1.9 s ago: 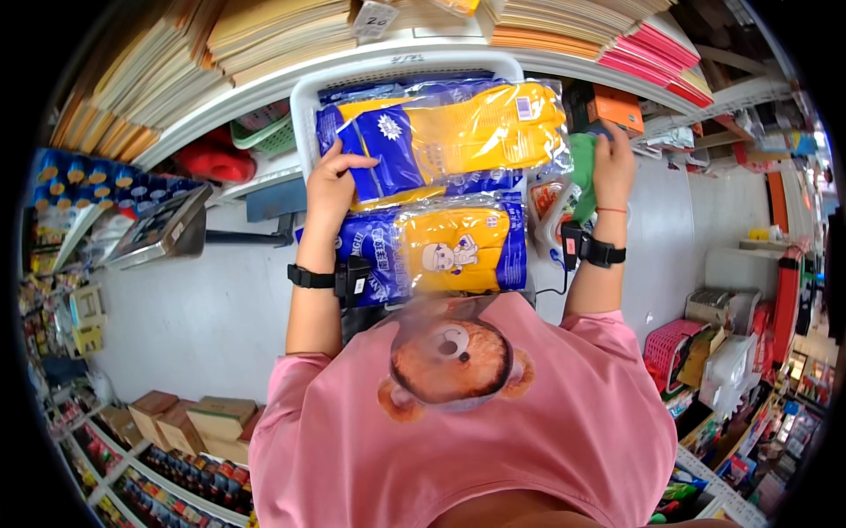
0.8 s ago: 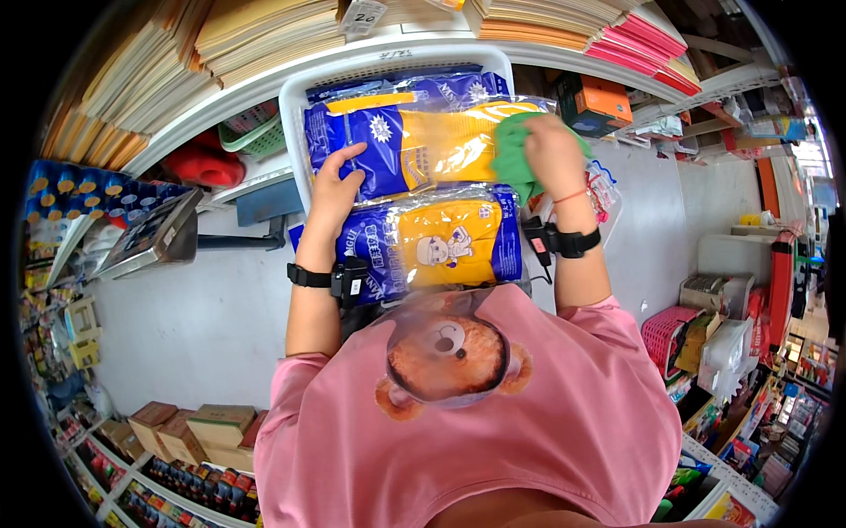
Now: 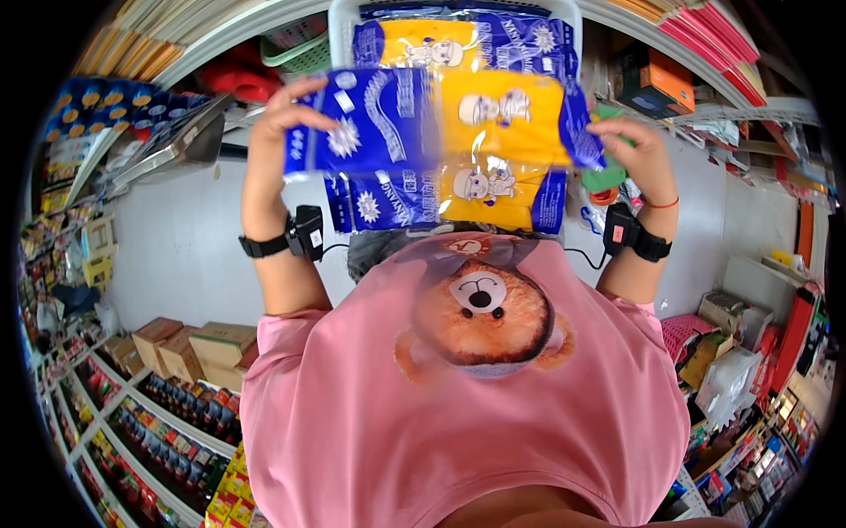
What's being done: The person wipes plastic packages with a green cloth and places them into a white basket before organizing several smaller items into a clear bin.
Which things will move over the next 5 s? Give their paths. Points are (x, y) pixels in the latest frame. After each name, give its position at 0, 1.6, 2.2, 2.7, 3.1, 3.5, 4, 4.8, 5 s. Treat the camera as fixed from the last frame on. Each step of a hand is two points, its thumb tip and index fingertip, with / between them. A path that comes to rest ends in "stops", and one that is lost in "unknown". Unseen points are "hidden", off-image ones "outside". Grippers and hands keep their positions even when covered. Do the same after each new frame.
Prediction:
green cloth: (604, 161) (587, 79) (575, 81) (475, 124) (481, 136) (504, 111) (562, 126) (478, 50) (570, 41)
long blue and yellow glove package: (443, 120) (458, 184) stops
long blue and yellow glove package: (463, 45) (465, 54) (468, 58) (469, 57) (461, 50) (482, 56) (531, 60) (546, 68) (524, 73)
left hand: (315, 122)/(330, 120) (391, 77)/(372, 43) (389, 75)/(382, 77) (398, 93)/(396, 68) (392, 56)/(390, 51) (390, 65)/(380, 52) (446, 66)/(451, 54) (453, 78)/(457, 62) (444, 72)/(450, 57)
right hand: (605, 139)/(594, 128) (604, 75)/(614, 65) (612, 79)/(617, 56) (483, 103)/(474, 90) (467, 95)/(473, 112) (520, 63)/(501, 75) (579, 81)/(565, 92) (495, 82)/(483, 65) (583, 70)/(580, 51)

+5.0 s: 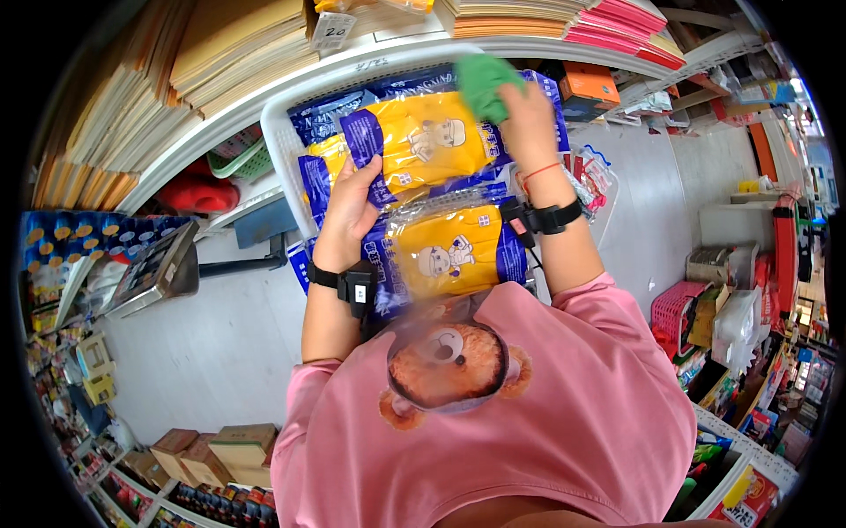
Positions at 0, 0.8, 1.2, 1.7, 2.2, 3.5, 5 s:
green cloth: (486, 86) (507, 128) (497, 138) (495, 165) (447, 122) (575, 220) (529, 208)
long blue and yellow glove package: (452, 133) (441, 137) (442, 133) (436, 116) (432, 143) (415, 235) (432, 265)
long blue and yellow glove package: (321, 176) (321, 176) (321, 176) (321, 176) (321, 176) (321, 176) (406, 154)
left hand: (380, 156)/(382, 138) (352, 153)/(355, 136) (354, 168)/(362, 151) (327, 150)/(347, 138) (372, 161)/(372, 141) (297, 257)/(311, 258) (326, 152)/(317, 147)
right hand: (506, 110)/(498, 93) (515, 106)/(513, 102) (501, 119)/(500, 104) (494, 151)/(487, 134) (446, 139)/(448, 97) (565, 193)/(551, 181) (502, 183)/(513, 170)

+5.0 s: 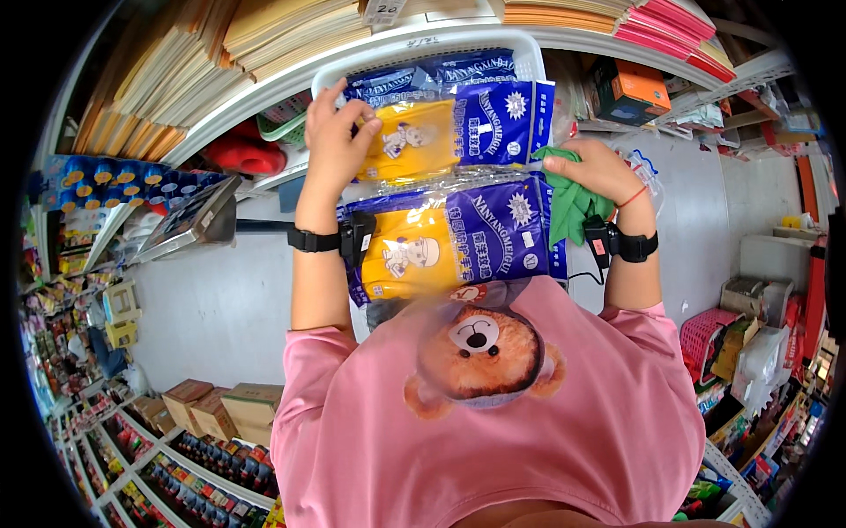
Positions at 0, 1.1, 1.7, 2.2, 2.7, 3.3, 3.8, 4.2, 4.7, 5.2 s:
green cloth: (570, 198) (600, 169) (439, 232) (581, 191) (586, 179) (453, 138) (602, 139) (605, 205) (582, 145) (595, 169)
long blue and yellow glove package: (452, 131) (492, 196) (500, 185) (479, 192) (489, 132) (504, 140) (497, 150) (493, 147) (459, 148) (467, 150)
left hand: (373, 121)/(364, 115) (404, 166)/(390, 131) (394, 178)/(386, 172) (384, 168)/(385, 158) (378, 169)/(390, 152) (412, 195)/(414, 149) (383, 194)/(398, 152) (384, 177)/(392, 149) (350, 168)/(359, 145) (354, 163)/(363, 148)
right hand: (544, 169)/(556, 160) (622, 142)/(624, 121) (469, 227)/(441, 212) (570, 168)/(570, 157) (599, 151)/(593, 129) (485, 173)/(471, 141) (622, 145)/(621, 136) (601, 167)/(607, 137) (593, 148)/(581, 104) (579, 156)/(558, 129)

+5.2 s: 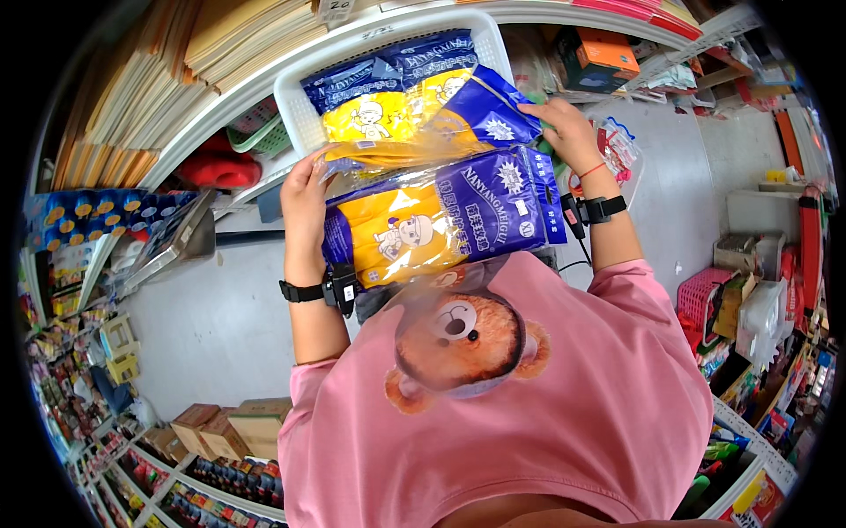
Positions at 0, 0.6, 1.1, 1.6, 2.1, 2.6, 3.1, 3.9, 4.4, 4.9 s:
green cloth: (567, 137) (588, 169) (561, 174) (470, 183) (427, 169) (449, 137) (391, 145) hidden hidden (457, 152)
long blue and yellow glove package: (436, 135) (423, 173) (437, 215) (441, 221) stops
small yellow and blue glove packet: (360, 106) (360, 106) (360, 106) (360, 106) (365, 111) (372, 97) (368, 101) (417, 116) (448, 100) (432, 99)
small yellow and blue glove packet: hidden hidden hidden hidden hidden hidden hidden (336, 98) (365, 111) (310, 82)
left hand: (324, 161)/(332, 145) (288, 215)/(288, 225) (370, 204)/(356, 170) (360, 101)/(335, 73) (371, 117)/(347, 116) (363, 101)/(360, 93) (330, 104)/(348, 92) (360, 103)/(366, 98) (359, 110)/(340, 108) (301, 103)/(297, 96)
right hand: (550, 127)/(525, 102) (571, 130)/(577, 125) (537, 142)/(534, 111) (440, 165)/(444, 143) (406, 139)/(408, 125) (464, 94)/(466, 90) (420, 151)/(397, 142) (444, 108)/(432, 100) (479, 95)/(451, 92) (457, 103)/(454, 94)

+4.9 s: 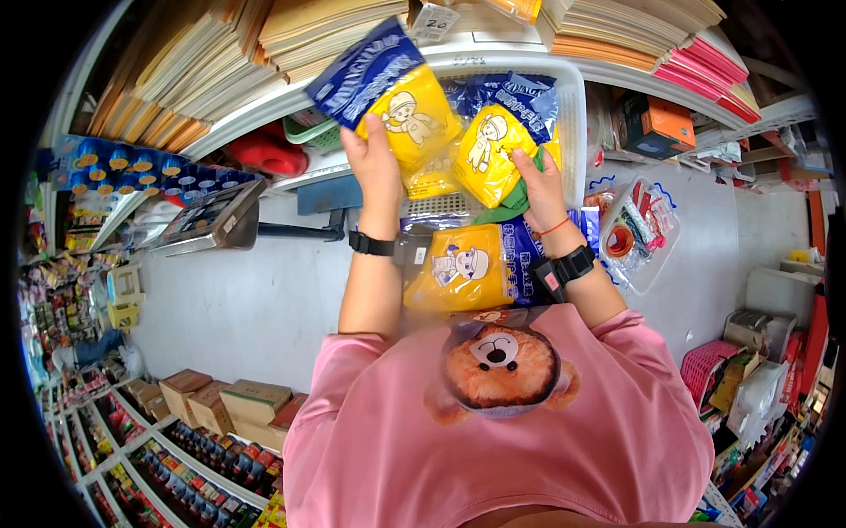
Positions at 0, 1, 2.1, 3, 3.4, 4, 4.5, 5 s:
green cloth: (516, 198) (534, 150) (592, 147) (529, 142) (465, 184) (547, 226) (532, 172) (526, 183)
small yellow and blue glove packet: (502, 140) (526, 110) stops
small yellow and blue glove packet: (389, 98) (424, 112) (491, 136) (491, 136) (491, 136) (491, 136) (491, 136) (504, 133)
small yellow and blue glove packet: (434, 172) hidden (420, 142) (367, 127) (443, 150) (492, 132) (417, 140) (419, 133)
left hand: (374, 116)/(370, 106) (385, 122)/(403, 112) (436, 136)/(419, 132) (357, 143)/(364, 123) (427, 156)/(455, 152) (458, 122)/(473, 117) (393, 136)/(394, 136) (435, 170)/(420, 140)
right hand: (525, 150)/(523, 139) (535, 156)/(529, 137) (588, 133)/(600, 127) (537, 148)/(543, 120) (499, 193)/(478, 183) (541, 147)/(521, 139) (547, 141)/(534, 136) (535, 150)/(526, 147)

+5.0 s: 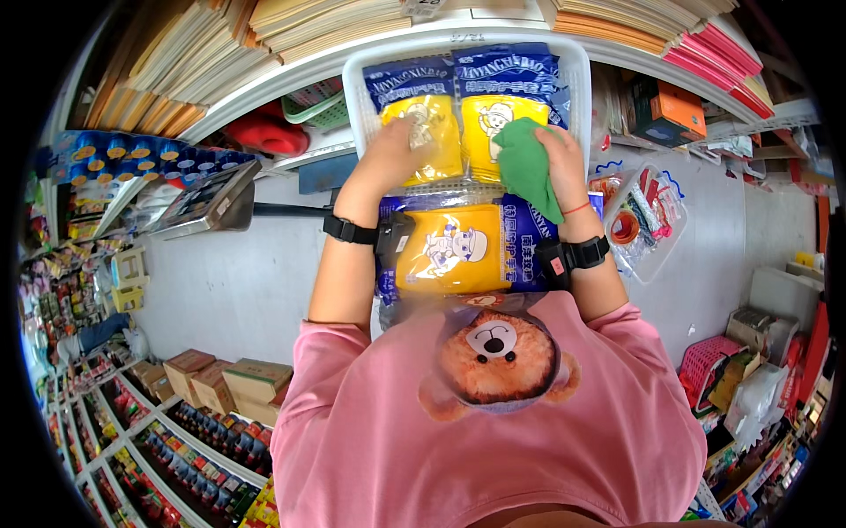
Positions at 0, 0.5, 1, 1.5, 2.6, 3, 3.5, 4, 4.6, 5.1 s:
green cloth: (527, 164) (536, 170) (501, 141) (522, 142) (533, 164) (541, 139) (512, 138) (537, 159) (531, 165) (530, 163)
small yellow and blue glove packet: (524, 87) (524, 87) (524, 87) (524, 87) (522, 101) (479, 121) (433, 108) (422, 119) (421, 113) (421, 113)
small yellow and blue glove packet: (504, 111) (495, 107) (435, 81) (435, 112) (413, 112) (413, 112) hidden hidden hidden hidden
small yellow and blue glove packet: hidden hidden hidden hidden hidden (530, 83) (530, 83) (530, 83) (518, 110) (484, 106)
left hand: (433, 148)/(419, 117) (474, 150)/(473, 129) (434, 110)/(443, 100) (411, 118)/(405, 103) (454, 146)/(437, 108) (462, 135)/(471, 120) (406, 113)/(422, 103) (401, 125)/(376, 94) (482, 157)/(466, 116) (481, 139)/(460, 116)
right hand: (538, 130)/(529, 127) (555, 127)/(535, 123) (519, 151)/(504, 128) (546, 135)/(539, 115) (554, 136)/(550, 126) (559, 120)/(567, 109) (528, 134)/(524, 113) (554, 131)/(558, 117) (531, 131)/(554, 113) (540, 128)/(548, 126)

